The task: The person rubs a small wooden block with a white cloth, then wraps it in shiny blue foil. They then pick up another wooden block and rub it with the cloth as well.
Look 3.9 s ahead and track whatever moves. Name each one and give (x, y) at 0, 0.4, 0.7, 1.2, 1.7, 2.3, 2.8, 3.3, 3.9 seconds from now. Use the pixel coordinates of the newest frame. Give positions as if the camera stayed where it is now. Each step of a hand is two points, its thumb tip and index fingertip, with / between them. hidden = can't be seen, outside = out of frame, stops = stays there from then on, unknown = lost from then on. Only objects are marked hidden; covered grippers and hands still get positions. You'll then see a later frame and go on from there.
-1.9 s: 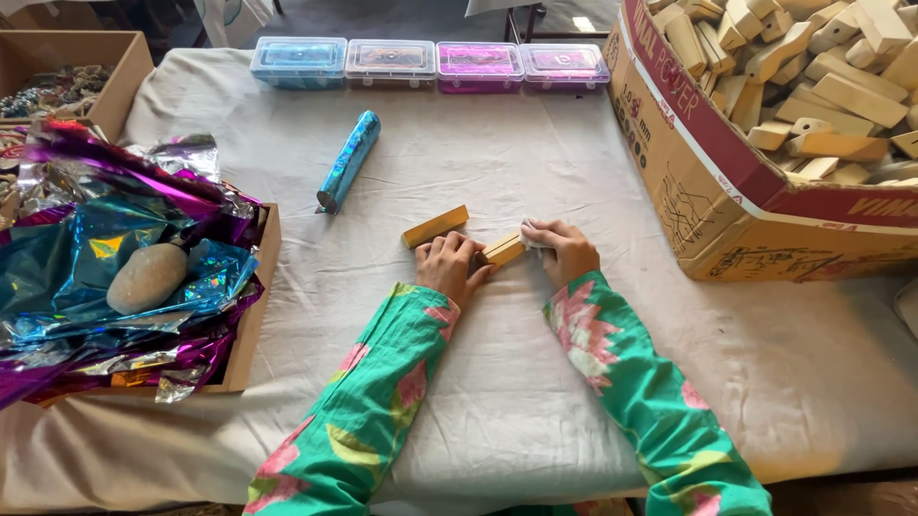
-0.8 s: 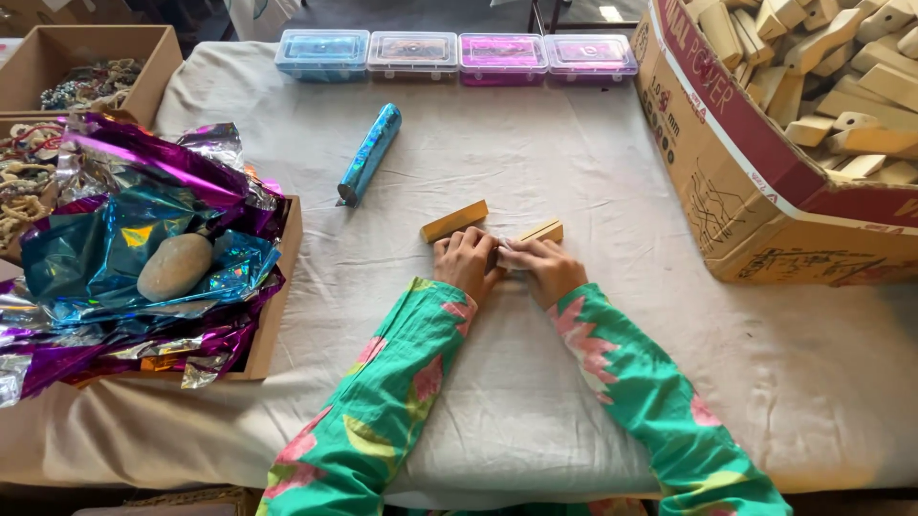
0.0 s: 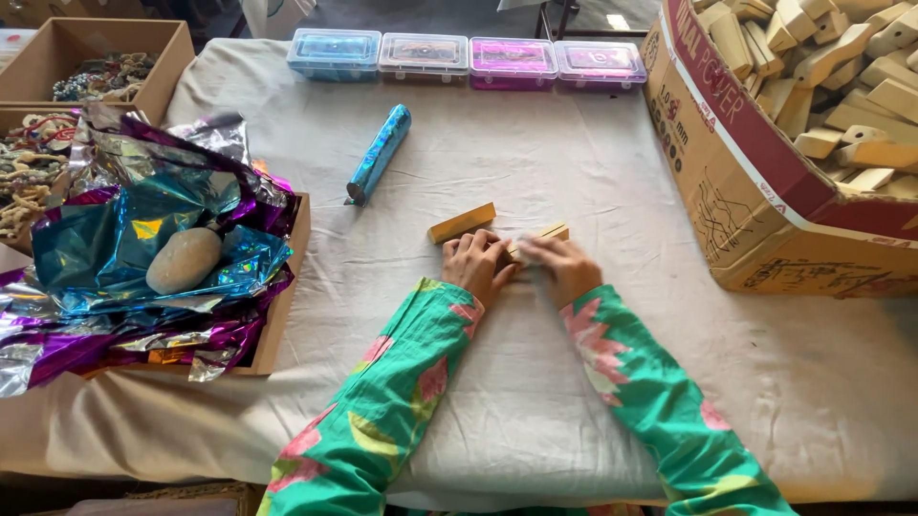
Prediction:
small white cloth: (522, 249) (546, 240) (554, 240) (534, 246) (542, 243) (528, 248) (525, 246) (522, 248) (511, 249)
left hand: (514, 268)/(506, 243) (515, 269)/(508, 247) (499, 253)/(503, 237) (513, 269)/(493, 231) stops
right hand: (548, 262)/(523, 242) (559, 252)/(541, 232) (563, 247)/(544, 225) (545, 258)/(525, 238) (549, 254)/(534, 233) (549, 258)/(528, 237) (541, 260)/(522, 241) (540, 263)/(519, 243) (530, 266)/(511, 248)

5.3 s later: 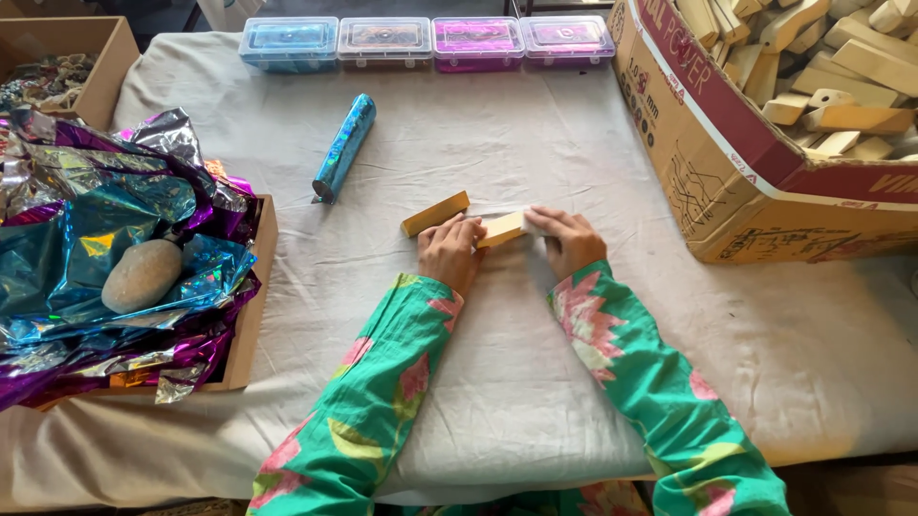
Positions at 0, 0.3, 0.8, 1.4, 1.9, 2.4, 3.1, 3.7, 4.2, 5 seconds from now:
small white cloth: (531, 222) (522, 228) (527, 221) (519, 225) (507, 235) (494, 238) (507, 233) (524, 222) (504, 239) (530, 216)
left hand: (488, 248)/(479, 230) (494, 247)/(484, 230) (494, 251)/(474, 207) stops
right hand: (544, 233)/(524, 212) (535, 238)/(515, 219) (542, 236)/(516, 215) (535, 245)/(511, 220) (524, 250)/(501, 228) (516, 256)/(492, 235) (524, 247)/(500, 230) (537, 240)/(514, 220) (525, 250)/(501, 231) (535, 232)/(517, 213)

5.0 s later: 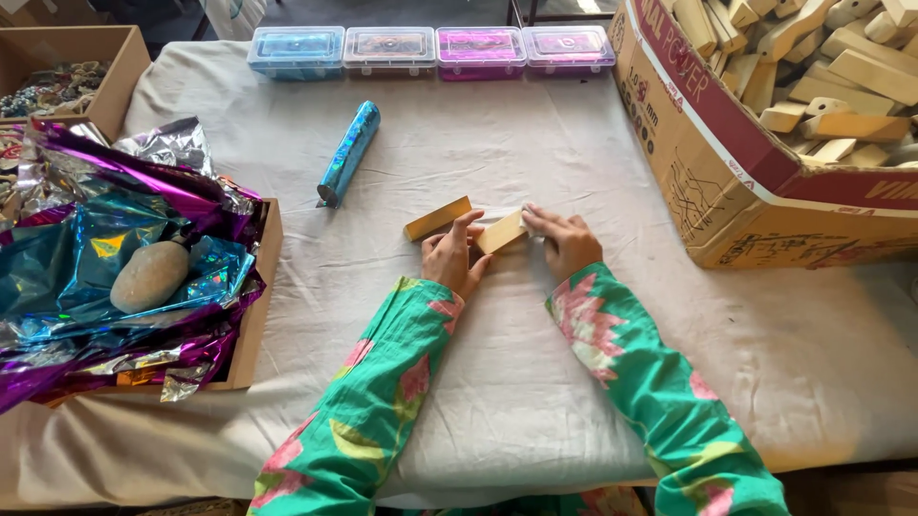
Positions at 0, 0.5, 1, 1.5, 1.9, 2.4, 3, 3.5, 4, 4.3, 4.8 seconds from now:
small white cloth: (531, 221) (530, 221) (501, 241) (500, 239) (484, 245) (491, 242) (524, 218) (528, 220) (519, 226) (520, 224) (546, 216)
right hand: (536, 236)/(518, 218) (549, 239)/(525, 211) (519, 250)/(496, 232) (518, 251)/(497, 236) (514, 259)/(491, 242) (516, 256)/(492, 238) (534, 238)/(520, 217) (542, 237)/(522, 216) (535, 244)/(512, 222) (532, 242)/(511, 222) (562, 231)/(541, 205)

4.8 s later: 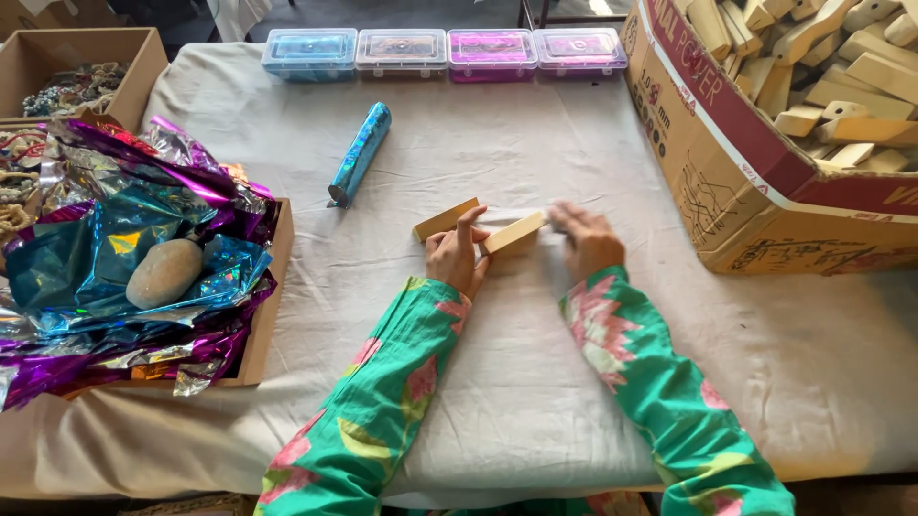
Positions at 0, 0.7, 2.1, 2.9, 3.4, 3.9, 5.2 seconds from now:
pale wooden block: (514, 232) (520, 252) (517, 250) (511, 244) (513, 243) (513, 235) (513, 235)
tan wooden block: (448, 219) (451, 217) (517, 240) (511, 232) (513, 231) (514, 223) (514, 223)
small white cloth: (556, 219) (621, 214) (621, 214) (621, 214) (621, 214) (630, 211) (648, 214)
left hand: (492, 256)/(483, 207) (475, 249)/(468, 212) (499, 260)/(494, 232) (487, 256)/(488, 216) (483, 255)/(467, 209) (478, 249)/(460, 208) (488, 231)/(480, 214)
right hand: (571, 235)/(550, 208) (523, 259)/(527, 240) (517, 260)/(530, 213) (535, 256)/(539, 219) (536, 258)/(537, 220) (588, 218)/(615, 192) (530, 248)/(548, 203)

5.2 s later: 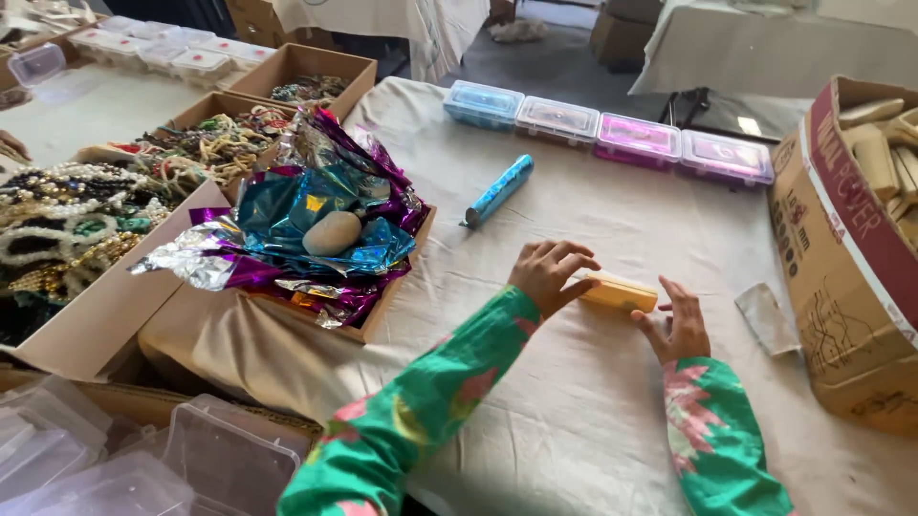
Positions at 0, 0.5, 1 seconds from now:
left hand: (598, 283)/(594, 266) (358, 279)/(354, 266) (357, 266)/(356, 244)

